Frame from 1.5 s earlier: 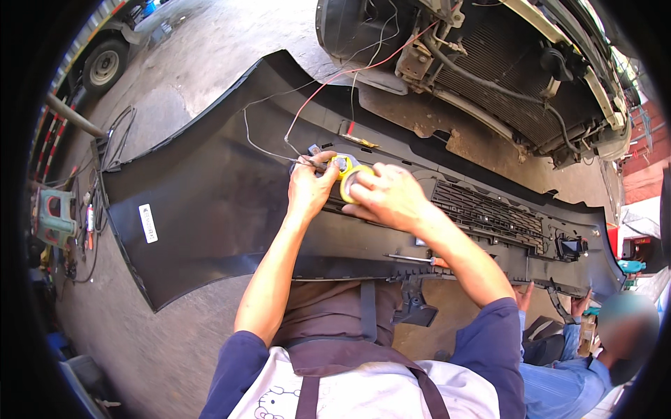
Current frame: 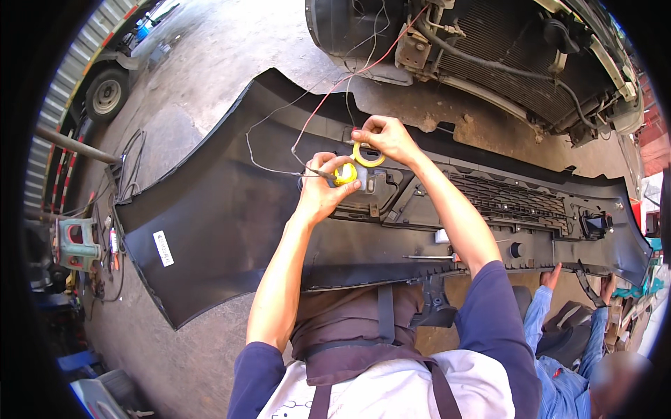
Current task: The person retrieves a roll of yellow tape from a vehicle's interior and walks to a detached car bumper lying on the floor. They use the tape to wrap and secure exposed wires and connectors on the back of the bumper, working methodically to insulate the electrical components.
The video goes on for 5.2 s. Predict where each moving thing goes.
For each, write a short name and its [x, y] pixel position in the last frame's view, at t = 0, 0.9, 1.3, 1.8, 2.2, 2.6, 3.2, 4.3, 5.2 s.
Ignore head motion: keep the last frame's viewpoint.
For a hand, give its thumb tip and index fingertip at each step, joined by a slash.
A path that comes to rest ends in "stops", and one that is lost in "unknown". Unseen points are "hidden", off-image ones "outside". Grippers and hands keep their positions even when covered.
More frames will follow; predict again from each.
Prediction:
roll of yellow tape: [369, 152] [340, 209] [335, 206] [333, 198] [308, 169] [330, 141] [353, 141] [360, 198] [328, 204]
left hand: [360, 187]/[348, 162] [355, 189]/[354, 163] [350, 190]/[354, 160] [324, 195]/[324, 171] [303, 159]/[301, 148] [331, 136]/[309, 119] [352, 160]/[350, 136] [350, 160]/[358, 168] [319, 161]/[322, 157]
right hand: [355, 137]/[363, 137] [348, 195]/[358, 192] [344, 192]/[350, 192] [352, 176]/[357, 160] [352, 174]/[344, 158] [332, 145]/[337, 143] [358, 138]/[359, 141] [354, 203]/[373, 188] [330, 208]/[343, 197]

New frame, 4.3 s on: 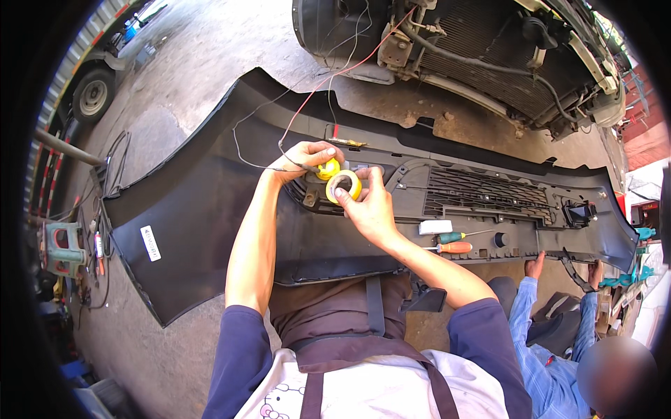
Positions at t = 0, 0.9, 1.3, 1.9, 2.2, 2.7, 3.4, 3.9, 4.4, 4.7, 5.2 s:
roll of yellow tape: [344, 188] [313, 195] [309, 192] [299, 149] [313, 137] [337, 140] [343, 192] [331, 199] [316, 193] [313, 195] [317, 199]
left hand: [334, 152]/[342, 160] [304, 153]/[307, 150] [305, 186]/[304, 181] [296, 139]/[290, 133] [313, 131]/[304, 122] [324, 144]/[320, 136] [326, 146]/[333, 156] [319, 166]/[322, 156] [332, 171]/[323, 150] [325, 175]/[321, 150] [323, 181]/[313, 150]
right hand: [338, 192]/[357, 178] [315, 198]/[327, 188] [321, 183]/[332, 178] [324, 149]/[331, 151] [315, 138]/[327, 141] [343, 140]/[345, 143] [347, 193]/[346, 172] [336, 194]/[340, 183] [321, 194]/[339, 185] [380, 223]/[383, 221] [471, 224]/[477, 226]

